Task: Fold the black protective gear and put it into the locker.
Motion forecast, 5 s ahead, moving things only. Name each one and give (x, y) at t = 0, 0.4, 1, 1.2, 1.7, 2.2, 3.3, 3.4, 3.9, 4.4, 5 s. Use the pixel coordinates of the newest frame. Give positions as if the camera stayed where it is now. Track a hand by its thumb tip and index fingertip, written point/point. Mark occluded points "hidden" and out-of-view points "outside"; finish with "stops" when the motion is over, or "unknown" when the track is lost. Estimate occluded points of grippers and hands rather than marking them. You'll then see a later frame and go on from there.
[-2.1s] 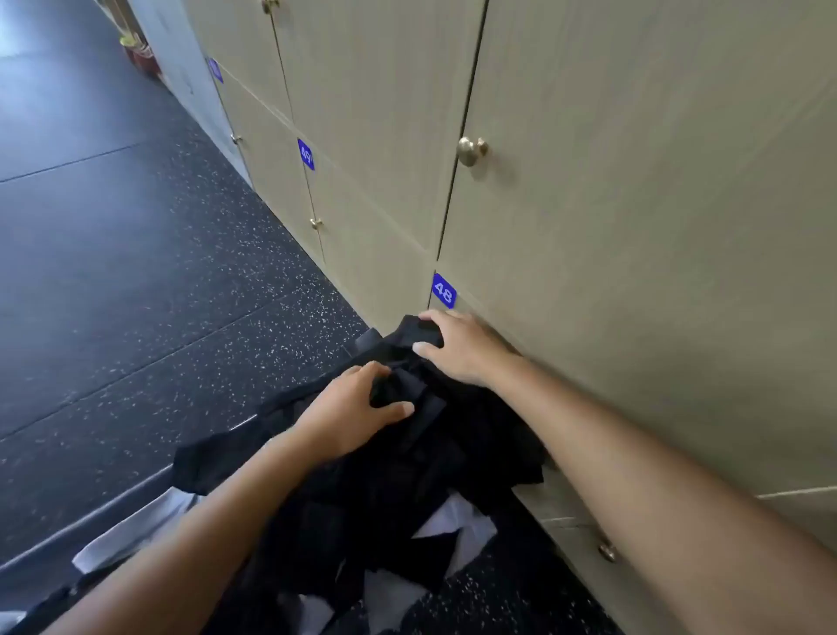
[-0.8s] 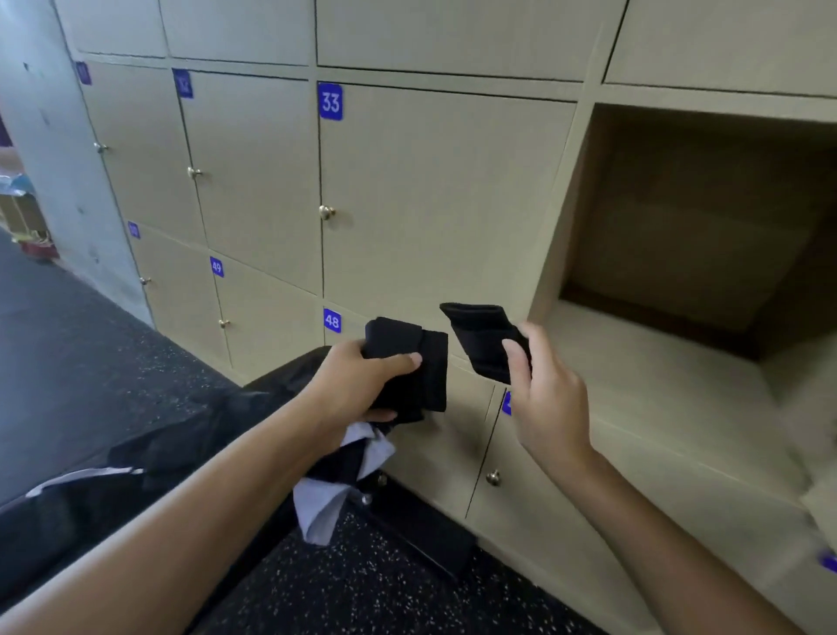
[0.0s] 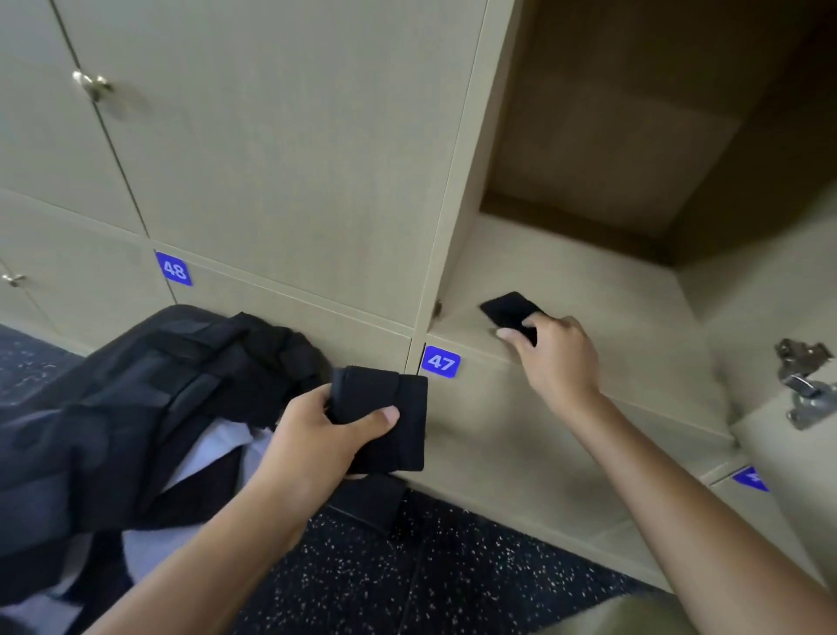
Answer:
black wrist wrap: (511, 314) (512, 312) (524, 308) (510, 289) (490, 261) (482, 261) stops
black wrist wrap: (379, 418) (435, 460) (388, 407) (380, 402) (348, 395) (358, 408) (497, 352) (520, 347) (535, 354) (539, 347) (539, 288)
left hand: (393, 408)/(386, 398) (447, 444)/(433, 421) (401, 392)/(385, 379) (392, 390)/(382, 376) (362, 380)/(352, 371) (376, 400)/(358, 377) (405, 383)/(392, 397) (410, 394)/(399, 406) (416, 424)/(401, 436) (413, 427)/(396, 439) (403, 431)/(385, 441)
right hand: (507, 327)/(531, 325) (513, 352)/(523, 337) (496, 343)/(512, 333) (482, 322)/(497, 300) (467, 283)/(476, 270) (481, 282)/(494, 270) (515, 321)/(525, 314) (539, 313)/(549, 309) (541, 340)/(545, 338) (504, 368)/(521, 351) (500, 309)/(518, 290)

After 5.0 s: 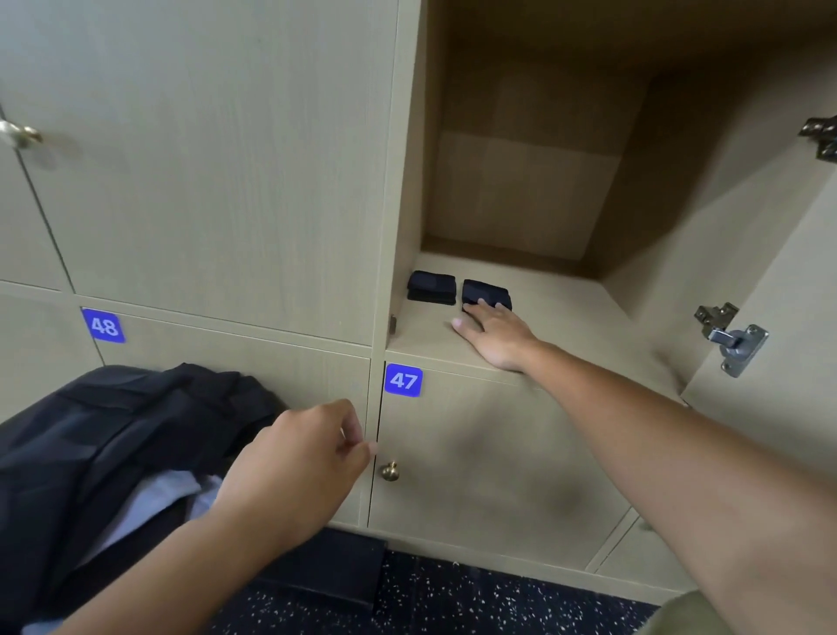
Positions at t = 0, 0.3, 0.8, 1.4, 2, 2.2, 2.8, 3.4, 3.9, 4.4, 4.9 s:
black wrist wrap: hidden hidden hidden hidden (9, 531) (9, 531) outside (252, 388) (323, 411) (350, 425) (454, 391)
black wrist wrap: hidden hidden hidden hidden outside outside outside outside (102, 464) (92, 471) (271, 409)
left hand: (371, 434)/(353, 448) (351, 430)/(329, 446) (325, 429)/(301, 446) (208, 400)/(180, 410) outside outside outside outside (132, 435)/(75, 463) (124, 448)/(62, 457) (278, 388)/(213, 395)
right hand: (453, 320)/(467, 305) (447, 316)/(462, 299) (437, 322)/(448, 310) (320, 368)/(316, 357) (97, 456)/(100, 415) (12, 519)/(25, 451) (3, 511)/(23, 463) (264, 376)/(269, 361) (335, 395)/(330, 375) (365, 404)/(361, 385) (465, 377)/(468, 357)

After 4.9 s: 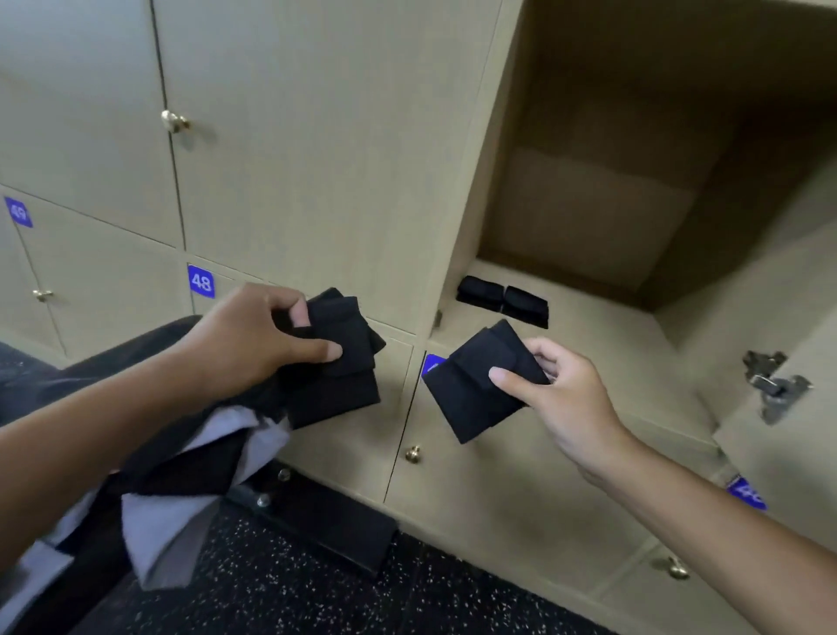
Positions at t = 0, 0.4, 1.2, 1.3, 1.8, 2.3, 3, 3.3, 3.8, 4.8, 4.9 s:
black wrist wrap: (484, 380) (579, 355) (590, 357) (587, 351) (578, 323) (569, 320) (575, 316) stops
black wrist wrap: (332, 363) (435, 381) (463, 403) (464, 408) (448, 404) (440, 403) (420, 368) (439, 367) (451, 346) (498, 290) (491, 286)
black wrist wrap: (366, 338) (464, 350) (487, 369) (489, 376) (471, 374) (462, 372) (400, 334) (401, 352) (432, 398) (408, 369) (408, 371)
left hand: (339, 349)/(289, 344) (441, 359)/(395, 357) (465, 374)/(419, 379) (466, 379)/(422, 385) (452, 376)/(412, 382) (444, 375)/(404, 382) (428, 352)/(389, 320) (426, 341)/(408, 310) (440, 340)/(434, 331) (416, 337)/(402, 326) (416, 341)/(404, 330)
right hand: (496, 371)/(502, 355) (589, 336)/(595, 321) (562, 376)/(577, 359) (564, 369)/(578, 358) (545, 336)/(564, 327) (547, 330)/(566, 318) (445, 356)/(456, 359) (460, 356)/(461, 358) (476, 337)/(470, 329) (519, 288)/(508, 273) (515, 284)/(504, 271)

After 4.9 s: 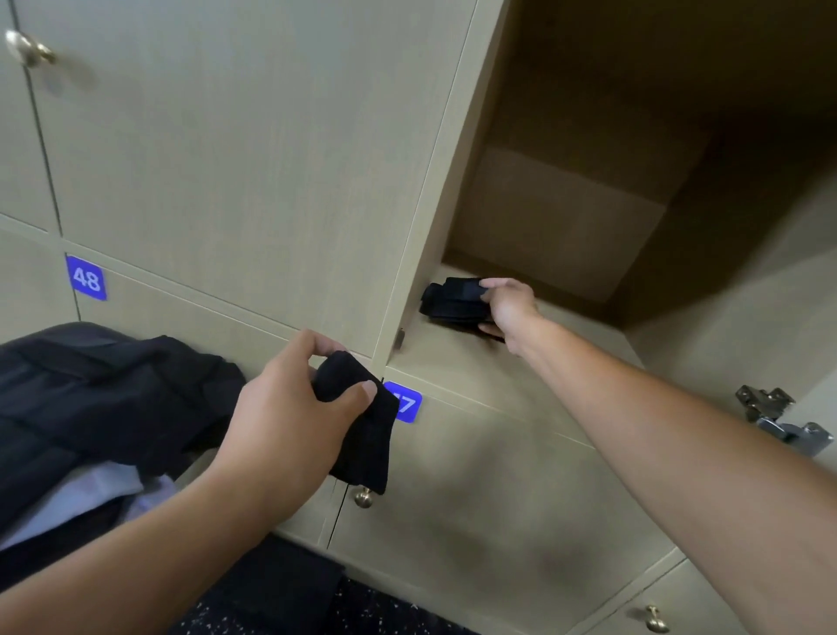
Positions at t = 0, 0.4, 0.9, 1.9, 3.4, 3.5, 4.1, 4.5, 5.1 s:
black wrist wrap: (358, 419) (358, 425) (352, 424) (371, 384) (505, 310) (502, 312) stops
left hand: (370, 377)/(354, 362) (370, 385)/(354, 372) (368, 384)/(352, 370) (367, 362)/(332, 352) (392, 421)/(377, 414) (390, 424)/(376, 417) (390, 430)/(381, 417) (386, 429)/(375, 418) (311, 437)/(299, 433)
right hand: (489, 297)/(477, 281) (480, 292)/(467, 282) (464, 299)/(460, 295) (385, 410)/(389, 375) (529, 314)/(520, 299) (526, 316)/(516, 303) (518, 314)/(516, 314) (492, 355)/(493, 341) (386, 430)/(382, 405)

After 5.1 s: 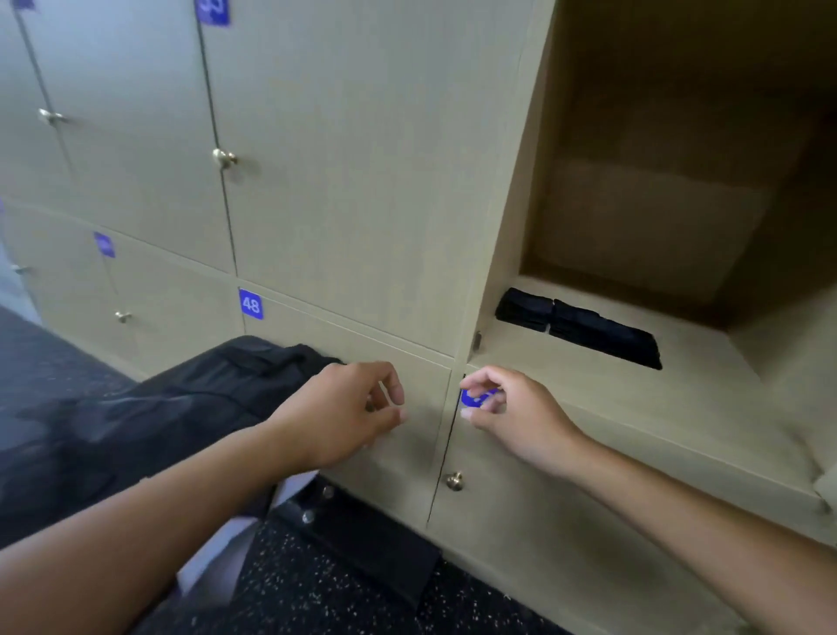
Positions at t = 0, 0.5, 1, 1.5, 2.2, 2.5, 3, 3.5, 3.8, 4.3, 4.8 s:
black knee sleeve with ring pad: hidden hidden (282, 406) (284, 389) (306, 346) (354, 385) (371, 427) (343, 404) (335, 411) (398, 438) (449, 426)
left hand: (406, 410)/(398, 406) (287, 358)/(275, 356) (284, 425)/(284, 394) (283, 369)/(275, 371) (291, 271)/(285, 286) (310, 264)/(334, 305) (362, 344)/(357, 356) (301, 328)/(304, 334) (282, 342)/(270, 358) (378, 389)/(356, 382) (454, 392)/(431, 392)
right hand: (464, 412)/(460, 392) (376, 427)/(374, 410) (374, 435)/(372, 414) (385, 425)/(382, 402) (362, 312)/(379, 291) (394, 312)/(389, 309) (390, 415)/(382, 400) (405, 482)/(399, 460) (419, 445)/(411, 446) (433, 403)/(434, 381) (444, 368)/(444, 363)

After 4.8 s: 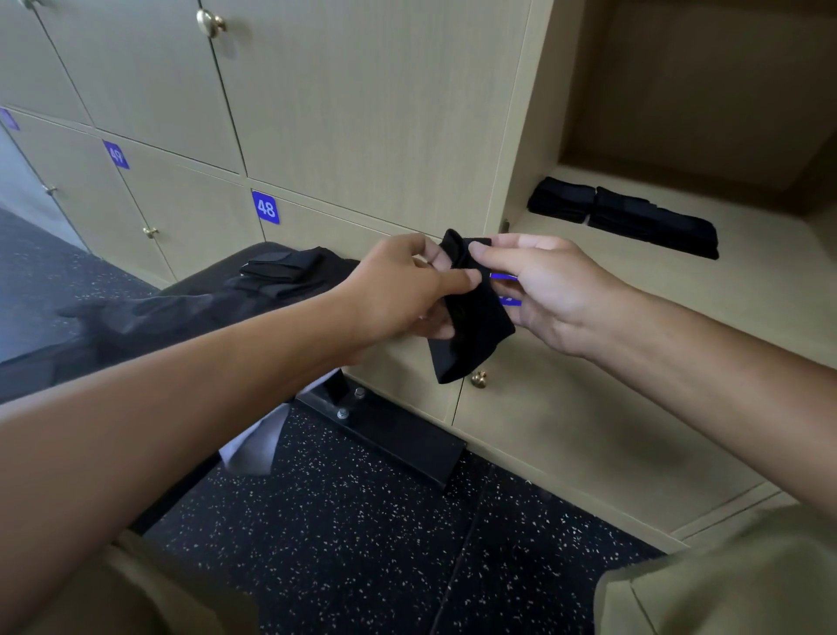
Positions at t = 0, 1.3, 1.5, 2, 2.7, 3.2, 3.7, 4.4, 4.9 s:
black knee sleeve with ring pad: (471, 312) (601, 261) (651, 274) (717, 301) (802, 296) (799, 269) (787, 249) stops
left hand: (477, 273)/(451, 275) (565, 267)/(563, 219) (586, 271)/(572, 229) (566, 294)/(562, 269) (565, 305)/(562, 288) (542, 315)/(544, 299) (523, 319)/(523, 303) (489, 318)/(487, 304) (421, 285)/(419, 275)
right hand: (466, 250)/(466, 247) (623, 264)/(637, 238) (676, 269)/(678, 240) (740, 294)/(751, 265) (708, 305)/(740, 291) (713, 281)/(739, 268) (704, 260)/(732, 244) (692, 258)/(708, 252) (566, 267)/(571, 253)

